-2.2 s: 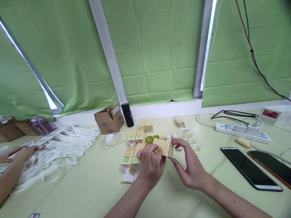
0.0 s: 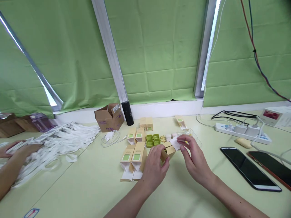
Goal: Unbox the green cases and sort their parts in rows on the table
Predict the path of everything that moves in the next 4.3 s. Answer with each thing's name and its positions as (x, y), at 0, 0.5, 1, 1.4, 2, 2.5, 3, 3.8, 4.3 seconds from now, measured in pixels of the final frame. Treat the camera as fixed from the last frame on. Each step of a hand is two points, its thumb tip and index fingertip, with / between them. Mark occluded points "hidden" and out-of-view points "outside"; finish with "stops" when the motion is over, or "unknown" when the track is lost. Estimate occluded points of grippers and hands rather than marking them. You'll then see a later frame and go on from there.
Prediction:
small tan carton with green label: (168, 150) (168, 151) (166, 151) (167, 151) (167, 152) (166, 149) (159, 144) (158, 143) (167, 149)
green case cap with loop: hidden (165, 149) (167, 150) (167, 150) (170, 150) (176, 147) (183, 145) (173, 158) (176, 160)
clear case cover with yellow sticker: hidden hidden hidden hidden hidden (171, 149) (179, 149) (173, 164) (175, 165)
left hand: (166, 157)/(166, 149) (166, 158)/(164, 141) (164, 158)/(163, 140) (164, 158)/(165, 141) (164, 158)/(169, 143) (163, 157)/(166, 141) (160, 150)/(152, 135) (152, 143)/(160, 137) (160, 146)/(164, 144)
right hand: (182, 146)/(178, 139) (178, 152)/(172, 145) (178, 151)/(175, 149) (176, 152)/(172, 152) (175, 149)/(176, 154) (180, 143)/(180, 147) (183, 139)/(184, 143) (172, 155)/(171, 154) (171, 152)/(168, 149)

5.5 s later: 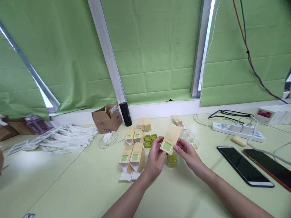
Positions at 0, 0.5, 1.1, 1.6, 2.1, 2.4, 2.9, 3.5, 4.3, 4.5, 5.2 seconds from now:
small tan carton with green label: (170, 139) (169, 143) (171, 141) (172, 141) (172, 145) (176, 145) (177, 150) (168, 140) (168, 143) (163, 128) (163, 120)
left hand: (168, 149)/(166, 139) (168, 153)/(166, 141) (171, 154)/(165, 142) (165, 150)/(166, 142) (176, 160)/(165, 141) (171, 155)/(163, 139) (164, 146)/(166, 150) (161, 144)/(160, 149) (152, 145)/(158, 146) (150, 135)/(152, 135) (160, 119)/(157, 120)
right hand: (174, 145)/(170, 142) (174, 146)/(170, 143) (177, 142)/(172, 142) (177, 141)/(170, 143) (177, 142)/(169, 146) (179, 140)/(172, 142) (178, 142)/(172, 142) (186, 137)/(175, 139) (185, 137)/(177, 142) (183, 138)/(174, 143) (184, 137)/(174, 142)

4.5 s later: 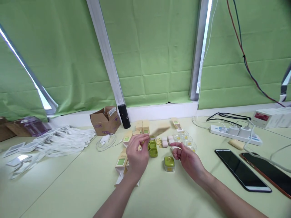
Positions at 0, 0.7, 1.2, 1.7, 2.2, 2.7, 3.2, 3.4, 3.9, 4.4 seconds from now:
small tan carton with green label: (159, 132) (161, 123) (166, 124) (169, 123) stops
green case cap with loop: (169, 162) (169, 162) (169, 162) (169, 162) (169, 162) (169, 162) (166, 149) (164, 147) (167, 148) (168, 147)
clear case cover with yellow sticker: (169, 168) (169, 168) (169, 168) (169, 168) (169, 168) (169, 168) (168, 154) (166, 152) (170, 153) (171, 150)
left hand: (147, 138)/(149, 139) (158, 122)/(156, 123) (165, 124)/(162, 123) (170, 121)/(167, 121) (168, 120)/(166, 118) (166, 158)/(172, 146) (166, 151)/(165, 146) (164, 148)/(163, 145) (161, 146)/(164, 146) (165, 149)/(164, 144)
right hand: (180, 142)/(172, 146) (181, 141)/(171, 145) (179, 141)/(171, 146) (177, 142)/(171, 147) (177, 141)/(170, 146) (177, 142)/(172, 146) (176, 144)/(171, 148) (173, 149)/(169, 150) (175, 148)/(167, 151) (175, 150)/(170, 146)

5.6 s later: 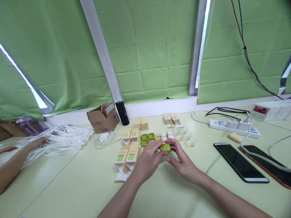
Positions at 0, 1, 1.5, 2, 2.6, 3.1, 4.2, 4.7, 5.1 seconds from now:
green case cap with loop: (165, 147) (164, 153) (164, 153) (151, 142) (152, 141) (152, 142) (154, 142) (157, 146) (157, 143)
clear case cover with yellow sticker: (165, 152) (165, 159) (166, 159) (170, 149) (183, 140) (183, 141) (180, 141) (180, 144) (180, 144)
white rounded insert: hidden hidden hidden (156, 142) (156, 142) (156, 143) (157, 142) (160, 146) (160, 141)
left hand: (166, 151)/(167, 143) (164, 148)/(164, 150) (161, 147)/(162, 150) (150, 135)/(148, 139) (151, 136)/(149, 139) (151, 136)/(149, 139) (155, 142)/(154, 141) (161, 146)/(162, 142) (160, 146)/(158, 138)
right hand: (166, 156)/(166, 143) (164, 159)/(167, 143) (164, 160)/(167, 144) (172, 155)/(171, 139) (186, 143)/(178, 135) (187, 147)/(178, 137) (179, 145)/(178, 136) (162, 154)/(162, 140) (159, 149)/(160, 139)

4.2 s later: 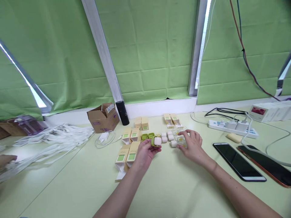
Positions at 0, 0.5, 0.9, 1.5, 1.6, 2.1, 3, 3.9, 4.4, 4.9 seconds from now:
green case cap with loop: (154, 142) (158, 145) (158, 142) (166, 144) (165, 143) (156, 137) (164, 142) (165, 140) (167, 143) (166, 143)
white rounded insert: (158, 141) (161, 145) (161, 140) (161, 146) (161, 146) (162, 145) (162, 144) (164, 143) (165, 146) (165, 146)
left hand: (155, 141)/(154, 141) (162, 145)/(163, 141) (161, 145)/(159, 137) (164, 151)/(164, 143) (163, 149)/(162, 143) (159, 141)/(154, 137) (162, 148)/(162, 140) (162, 146)/(162, 137) (163, 148)/(168, 140) (162, 148)/(167, 141)
right hand: (179, 144)/(178, 136) (163, 153)/(162, 140) (160, 148)/(161, 139) (164, 148)/(164, 142) (165, 146)/(165, 141) (167, 142)/(168, 134) (166, 143)/(162, 139) (168, 142)/(163, 139) (167, 146)/(162, 140) (168, 146)/(161, 141)

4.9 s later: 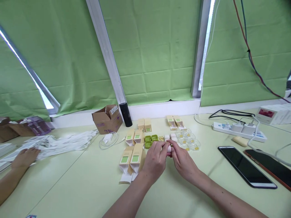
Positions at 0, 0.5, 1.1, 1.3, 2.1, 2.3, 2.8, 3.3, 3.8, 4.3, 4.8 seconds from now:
green case cap with loop: (170, 145) (169, 145) (169, 147) (169, 147) (172, 141) (177, 136) (185, 136) stops
white rounded insert: (169, 148) (164, 145) (164, 145) (164, 145) (151, 135) (150, 136) (156, 140) (168, 145) hidden hidden hidden
left hand: (166, 151)/(171, 144) (163, 149)/(166, 141) (165, 148)/(167, 142) (165, 148)/(167, 142) (150, 138)/(150, 133) (148, 138)/(149, 133) (158, 143)/(155, 137) (168, 147)/(169, 148) (171, 148)/(172, 150) (171, 149)/(173, 148) (176, 149)/(174, 144)
right hand: (172, 149)/(165, 143) (169, 151)/(165, 139) (169, 151)/(165, 142) (169, 151)/(166, 142) (172, 143)/(172, 137) (177, 138)/(177, 132) (184, 139)/(185, 133) (185, 138)/(187, 133) (184, 139)/(186, 133) (183, 140)/(185, 134) (185, 139)/(186, 133)

